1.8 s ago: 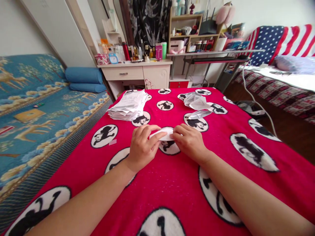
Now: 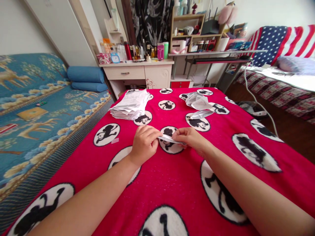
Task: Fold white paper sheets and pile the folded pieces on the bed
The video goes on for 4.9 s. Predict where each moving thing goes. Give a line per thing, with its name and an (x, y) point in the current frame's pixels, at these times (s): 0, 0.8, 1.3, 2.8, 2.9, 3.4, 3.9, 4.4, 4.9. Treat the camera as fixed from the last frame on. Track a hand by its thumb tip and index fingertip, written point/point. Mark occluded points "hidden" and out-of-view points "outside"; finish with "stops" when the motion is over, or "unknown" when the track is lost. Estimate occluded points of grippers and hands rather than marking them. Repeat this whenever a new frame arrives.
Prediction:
folded white paper sheet: (167, 138) (163, 130) (165, 143) (164, 145) (166, 146) (164, 143) (165, 144) (165, 143) (160, 151)
left hand: (155, 137)/(163, 137) (156, 132)/(153, 125) (164, 135)/(163, 140) (165, 142)/(164, 146) (162, 141)/(161, 145) (162, 140)/(162, 137) (156, 139)/(158, 134) (155, 135)/(163, 135) (159, 138)/(155, 142)
right hand: (171, 138)/(174, 139) (172, 138)/(170, 139) (162, 140)/(166, 142) (165, 138)/(169, 142) (170, 137)/(172, 140) (169, 140)/(167, 139) (174, 140)/(171, 138) (174, 138)/(171, 136) (163, 142)/(164, 136)

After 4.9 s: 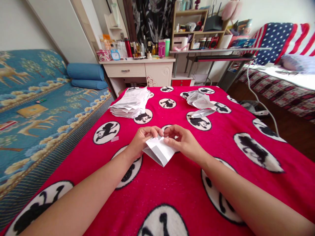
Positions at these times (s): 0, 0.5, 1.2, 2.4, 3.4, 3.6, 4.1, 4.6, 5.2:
folded white paper sheet: (161, 150) (166, 136) (168, 142) (168, 145) (167, 141) (168, 145) (167, 144) (166, 144) (165, 142)
left hand: (160, 136)/(156, 140) (158, 126)/(157, 122) (164, 134)/(165, 132) (162, 137)/(164, 136) (166, 141)/(169, 141) (166, 138)/(167, 137) (166, 136)/(162, 131) (164, 134)/(162, 131) (165, 136)/(164, 135)
right hand: (163, 141)/(165, 135) (168, 134)/(174, 126) (167, 134)/(168, 135) (167, 135)/(170, 139) (167, 135)/(170, 139) (170, 131)/(171, 140) (171, 130)/(171, 139) (169, 132)/(170, 139) (168, 135)/(168, 129)

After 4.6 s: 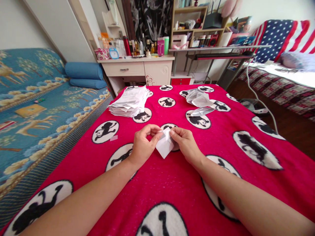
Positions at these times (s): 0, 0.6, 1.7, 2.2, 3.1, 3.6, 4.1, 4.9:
folded white paper sheet: (165, 143) (164, 140) (163, 139) (160, 138) (164, 141) (165, 144) (168, 146) (166, 148)
left hand: (162, 133)/(160, 130) (164, 134)/(163, 134) (159, 134)/(161, 130) (160, 129)/(162, 128) (162, 134)/(163, 127) (164, 135)/(165, 130) (169, 141)/(171, 135) (166, 140)/(165, 139)
right hand: (168, 131)/(169, 138) (167, 133)/(167, 127) (169, 131)/(172, 130) (166, 133)/(169, 132) (167, 132)/(170, 135) (164, 133)/(169, 136) (169, 129)/(170, 136) (166, 142)/(167, 138)

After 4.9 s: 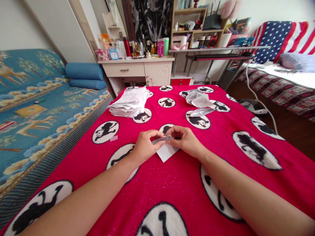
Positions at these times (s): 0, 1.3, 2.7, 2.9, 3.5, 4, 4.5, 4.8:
folded white paper sheet: (166, 148) (161, 145) (166, 138) (166, 137) (165, 140) (165, 143) stops
left hand: (166, 141)/(165, 139) (155, 148)/(161, 150) (175, 150)/(174, 139) (169, 139)/(167, 137) (162, 138)/(161, 135) (159, 139)/(160, 139) stops
right hand: (166, 142)/(167, 138) (167, 151)/(164, 149) (162, 139)/(162, 136) (172, 127)/(171, 124) (168, 138)/(169, 136) (173, 138)/(169, 138) (173, 140)/(169, 138) (172, 139)/(169, 140)

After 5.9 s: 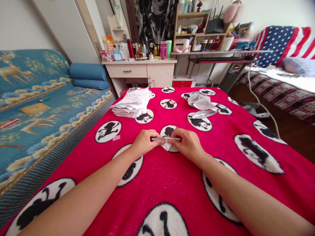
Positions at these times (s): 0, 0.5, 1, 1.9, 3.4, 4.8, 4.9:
folded white paper sheet: (166, 142) (165, 139) (165, 131) (163, 131) (164, 132) (165, 145) (165, 145)
left hand: (165, 142)/(162, 140) (161, 132)/(155, 143) (147, 120)/(149, 133) (163, 132)/(160, 126) (163, 137)/(164, 125) (163, 143)/(168, 136) (162, 141)/(167, 137)
right hand: (170, 141)/(172, 141) (173, 133)/(170, 135) (171, 132)/(171, 132) (168, 133)/(170, 140) (167, 135)/(167, 141) (174, 144)/(169, 143) (172, 144)/(168, 142)

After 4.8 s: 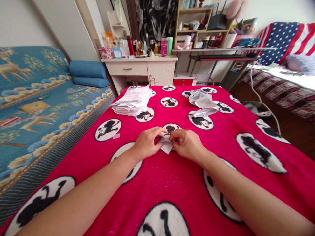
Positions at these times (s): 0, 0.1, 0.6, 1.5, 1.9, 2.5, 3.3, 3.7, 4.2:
folded white paper sheet: (166, 144) (166, 143) (164, 147) (168, 144) (167, 140) (167, 132) (163, 138) (165, 140) (166, 137)
left hand: (163, 142)/(169, 134) (162, 140)/(168, 135) (160, 147)/(166, 147) (170, 144)/(165, 146) (169, 137)/(162, 142) (168, 137)/(161, 136) (164, 136)/(166, 134) (166, 139)/(166, 139) (156, 133)/(158, 132)
right hand: (175, 143)/(169, 142) (172, 143)/(169, 141) (172, 148)/(165, 145) (167, 137)/(166, 140) (166, 134)/(166, 137) (171, 131)/(173, 134) (170, 137)/(165, 135) (171, 140)/(169, 140) (177, 135)/(175, 135)

